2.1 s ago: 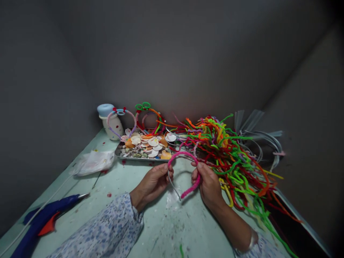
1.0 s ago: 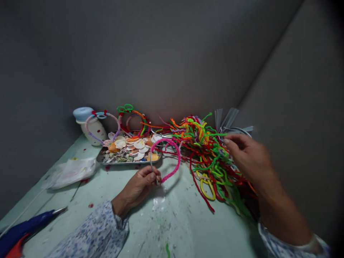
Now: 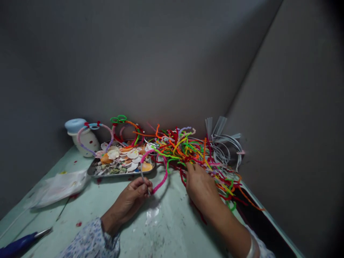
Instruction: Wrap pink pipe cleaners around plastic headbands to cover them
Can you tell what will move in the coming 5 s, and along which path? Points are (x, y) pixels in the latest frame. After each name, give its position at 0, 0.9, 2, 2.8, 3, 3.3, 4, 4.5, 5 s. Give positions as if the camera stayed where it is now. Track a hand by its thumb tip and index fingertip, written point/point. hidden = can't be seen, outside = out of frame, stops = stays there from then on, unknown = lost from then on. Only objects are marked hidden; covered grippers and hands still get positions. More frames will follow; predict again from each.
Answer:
plastic headband partly wrapped in pink: (160, 153) (163, 153) (165, 162) (172, 176) (177, 208) stops
pile of colorful pipe cleaners: (195, 158) (195, 163) (192, 165) (192, 164) (194, 164) stops
left hand: (147, 186)/(148, 185) (148, 189)/(150, 188) (152, 192)/(153, 192) (161, 188)/(161, 182) (190, 171)/(197, 163) (190, 157)/(193, 152) (183, 161)/(184, 157) (184, 160)/(186, 156) (187, 160)/(188, 157)
right hand: (191, 172)/(188, 169) (212, 165)/(205, 164) (203, 167)/(198, 169) (200, 162)/(198, 165) (200, 161)/(196, 163) (202, 160)/(200, 162) (213, 154)/(211, 149) (202, 164)/(199, 166) (203, 164)/(201, 166)

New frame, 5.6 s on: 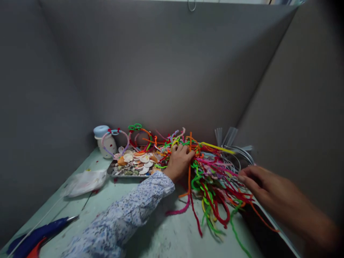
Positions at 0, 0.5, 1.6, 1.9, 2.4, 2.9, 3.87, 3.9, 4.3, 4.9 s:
plastic headband partly wrapped in pink: (186, 208) (186, 208) (186, 208) (186, 208) (186, 208) (186, 208) (186, 208) (186, 208) (162, 183) (166, 184)
long pink pipe cleaner: (220, 168) (229, 171) (222, 168) (256, 171) (233, 180) (181, 234) (181, 226) (180, 225) (182, 224) (182, 232)
left hand: (193, 157)/(195, 154) (194, 153)/(195, 151) (194, 151)/(196, 150) (189, 150)/(189, 149) (196, 165)/(208, 155) (163, 190)/(166, 192) (158, 188)/(159, 190) (159, 187)/(159, 189) (163, 187)/(163, 188) (164, 189)/(168, 188)
right hand: (240, 178)/(240, 181) (249, 182)/(249, 186) (228, 172)/(225, 174) (257, 175)/(253, 178) (228, 177)/(224, 176) (177, 235)/(183, 239) (173, 186)/(169, 187) (172, 187)/(169, 187) (172, 191)/(171, 186) (172, 194)/(172, 193)

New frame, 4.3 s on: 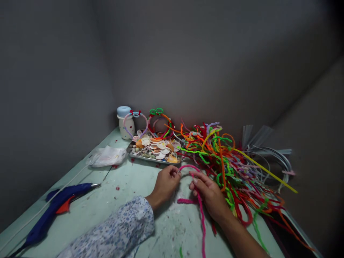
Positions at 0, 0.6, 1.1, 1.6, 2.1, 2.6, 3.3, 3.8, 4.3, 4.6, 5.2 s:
plastic headband partly wrapped in pink: (191, 167) (200, 170) (201, 172) (202, 173) (202, 171) (204, 175) (197, 174) (196, 176) (198, 180) (197, 182) (195, 184)
long pink pipe cleaner: (202, 212) (204, 220) (204, 222) (204, 223) (208, 217) (199, 217) (199, 216) (204, 216) (209, 217) (199, 217) (207, 218)
left hand: (181, 174)/(181, 176) (186, 175)/(189, 176) (189, 177)/(191, 176) (188, 176)/(191, 176) (187, 175)/(189, 174) (191, 178)/(193, 177) (192, 179)/(193, 177) (192, 178)/(193, 178) (193, 181)/(197, 181) (195, 185)/(198, 183) (198, 189)/(198, 185)
right hand: (194, 179)/(190, 174) (193, 182)/(192, 181) (192, 180)/(192, 180) (195, 182)/(194, 181) (191, 186)/(192, 178) (196, 188)/(192, 183) (199, 187)/(194, 182) (200, 186)/(195, 183) (202, 187)/(199, 184) (202, 188)/(200, 186) (204, 190)/(201, 186)

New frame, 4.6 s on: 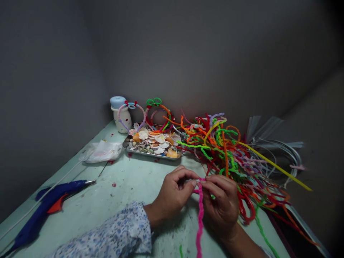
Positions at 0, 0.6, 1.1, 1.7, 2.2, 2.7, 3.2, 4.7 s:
plastic headband partly wrapped in pink: (199, 181) (196, 182) (196, 184) (198, 183) (200, 179) (198, 176) (191, 173) (191, 170)
long pink pipe cleaner: (200, 219) (209, 219) (205, 222) (202, 223) (206, 224) (204, 226) (203, 219) (200, 220)
left hand: (197, 183)/(200, 181) (200, 187)/(199, 183) (200, 189)/(199, 185) (200, 189)/(199, 187) (201, 191)/(200, 188) (200, 190)/(199, 188) (191, 188)/(196, 189) (192, 184)/(189, 182)
right hand: (204, 185)/(203, 184) (206, 188)/(203, 185) (208, 187)/(202, 182) (206, 189)/(201, 185) (207, 191)/(203, 187) (206, 191)/(200, 188) (201, 186)/(192, 184) (199, 185)/(194, 185)

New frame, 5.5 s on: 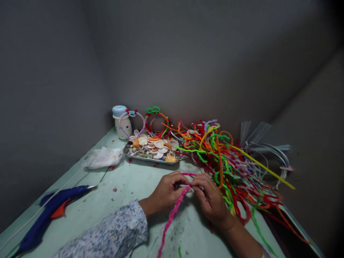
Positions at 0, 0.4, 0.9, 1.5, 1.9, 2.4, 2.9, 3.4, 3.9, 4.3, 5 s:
long pink pipe cleaner: (171, 218) (226, 222) (229, 219) (240, 208) (247, 193) (249, 157) (209, 130) (205, 132) (204, 128) (194, 130) (210, 127)

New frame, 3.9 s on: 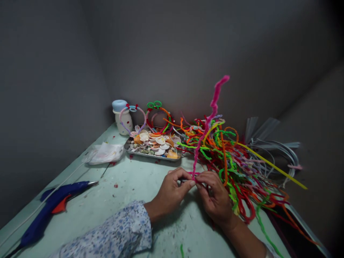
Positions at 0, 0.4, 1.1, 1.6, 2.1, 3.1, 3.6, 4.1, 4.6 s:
plastic headband partly wrapped in pink: (192, 174) (194, 176) (194, 177) (192, 174) (192, 174) (190, 170) (189, 165) (189, 167) (188, 168)
long pink pipe cleaner: (209, 123) (198, 125) (216, 122) (193, 132) (195, 129) (201, 139) (191, 138) stops

